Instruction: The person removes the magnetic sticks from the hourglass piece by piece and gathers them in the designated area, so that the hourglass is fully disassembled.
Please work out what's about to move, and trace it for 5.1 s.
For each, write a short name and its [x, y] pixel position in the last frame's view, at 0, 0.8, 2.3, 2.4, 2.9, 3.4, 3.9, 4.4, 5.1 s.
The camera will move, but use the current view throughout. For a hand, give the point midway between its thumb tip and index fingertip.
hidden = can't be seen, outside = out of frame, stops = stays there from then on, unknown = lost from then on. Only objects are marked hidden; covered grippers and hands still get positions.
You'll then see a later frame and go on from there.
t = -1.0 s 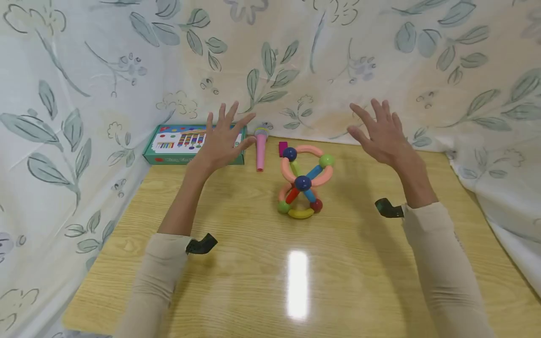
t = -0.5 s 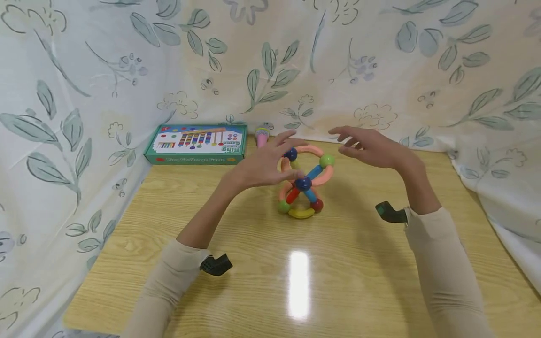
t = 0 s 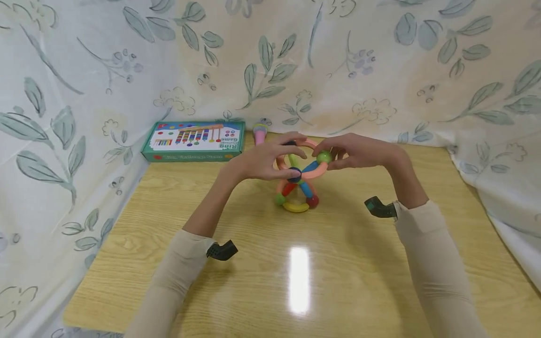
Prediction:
green magnetic ball: [324, 158] [322, 157] [326, 158] [326, 158] [331, 157] [335, 156] [339, 150] [357, 123] [358, 137]
right hand: [323, 164] [319, 165] [325, 167] [326, 166] [328, 162] [333, 158] [337, 149] [353, 126] [361, 137]

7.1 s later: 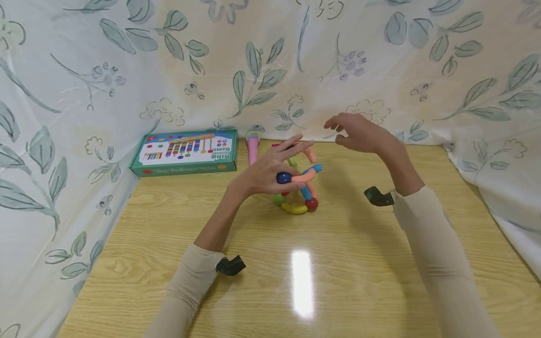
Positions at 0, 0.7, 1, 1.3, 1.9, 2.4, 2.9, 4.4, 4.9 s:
peach curved magnetic stick: [309, 153] [307, 150] [306, 145] [313, 138] [352, 155] [350, 162] [349, 164] hidden [351, 164]
peach curved magnetic stick: [304, 177] [305, 175] [304, 172] [304, 171] [309, 170] [309, 172] [309, 172] [328, 155] [368, 145]
right hand: [334, 133] [308, 155] [308, 152] [319, 143] [358, 159] [351, 170] [351, 163] [327, 162] [367, 150]

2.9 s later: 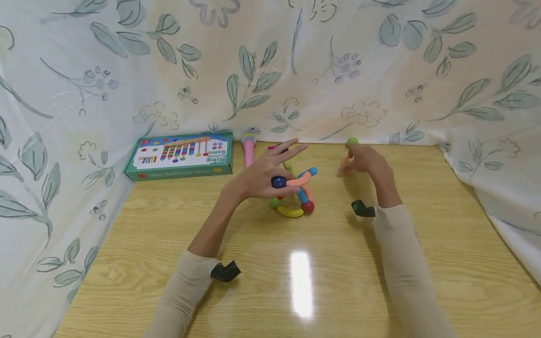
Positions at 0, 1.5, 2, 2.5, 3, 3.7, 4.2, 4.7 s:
peach curved magnetic stick: [300, 181] [316, 165] [361, 149] [355, 164] stops
left hand: [296, 190] [295, 192] [298, 186] [300, 183] [300, 179] [301, 169] [289, 161] [279, 158]
right hand: [347, 164] [321, 166] [362, 152] [366, 167] [358, 165] [324, 151] [290, 165] [292, 166]

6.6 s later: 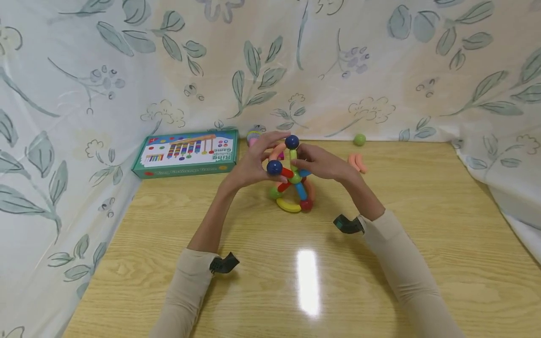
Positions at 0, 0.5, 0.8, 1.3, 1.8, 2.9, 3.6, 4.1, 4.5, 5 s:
dark blue magnetic ball: [292, 142] [290, 142] [291, 142] [291, 143] [289, 145] [291, 146] [293, 145] [299, 141] [320, 125] [366, 127]
peach curved magnetic stick: [277, 152] [275, 152] [276, 152] [276, 152] [277, 155] [279, 158] [280, 157] [281, 164] stops
dark blue magnetic ball: [274, 168] [273, 168] [274, 168] [273, 168] [276, 171] [281, 175] [282, 176] [284, 178] stops
left hand: [289, 157] [282, 148] [297, 162] [307, 168] [307, 164] [306, 158] [306, 166] [300, 168] stops
right hand: [295, 162] [294, 163] [294, 163] [308, 172] [304, 172] [290, 152] [291, 151] [298, 147] [319, 126] [364, 127]

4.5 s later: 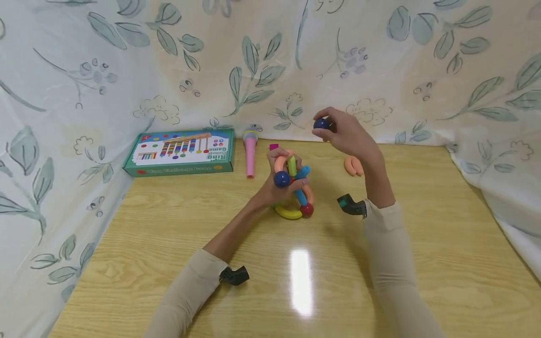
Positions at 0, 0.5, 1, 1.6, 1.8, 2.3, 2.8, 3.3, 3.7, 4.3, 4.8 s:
dark blue magnetic ball: [320, 125] [366, 128] [374, 141] [370, 142] stops
peach curved magnetic stick: [280, 162] [280, 163] [281, 162] [282, 162] [282, 161] [283, 159] [282, 159] [279, 161] [278, 159] [278, 142] [282, 153]
dark blue magnetic ball: [281, 179] [283, 179] [282, 179] [282, 179] [281, 180] [282, 179] [281, 179] [280, 178] [279, 176] [274, 162] [282, 175]
left hand: [298, 169] [299, 170] [300, 170] [299, 168] [299, 169] [300, 163] [305, 163] [309, 171] [308, 162] [308, 171] [309, 160]
right hand: [317, 126] [362, 128] [376, 141] [371, 142] [372, 142] [379, 136] [333, 123] [282, 161] [283, 157] [287, 139] [287, 147]

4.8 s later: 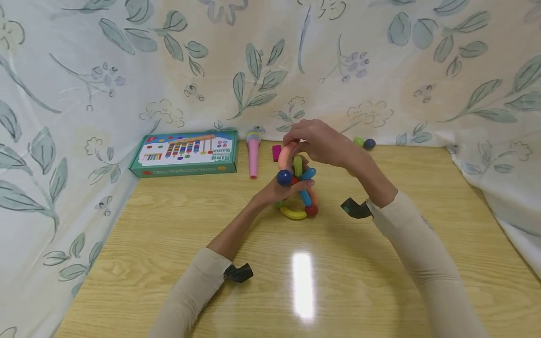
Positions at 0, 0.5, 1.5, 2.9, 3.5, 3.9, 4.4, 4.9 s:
peach curved magnetic stick: [285, 156] [285, 156] [305, 130] [365, 166] [361, 168] [361, 170] [361, 170] hidden
left hand: [311, 163] [304, 166] [301, 171] [318, 180] stops
right hand: [290, 151] [291, 151] [317, 131] [370, 166] [358, 168] [355, 162] [322, 141] [302, 151]

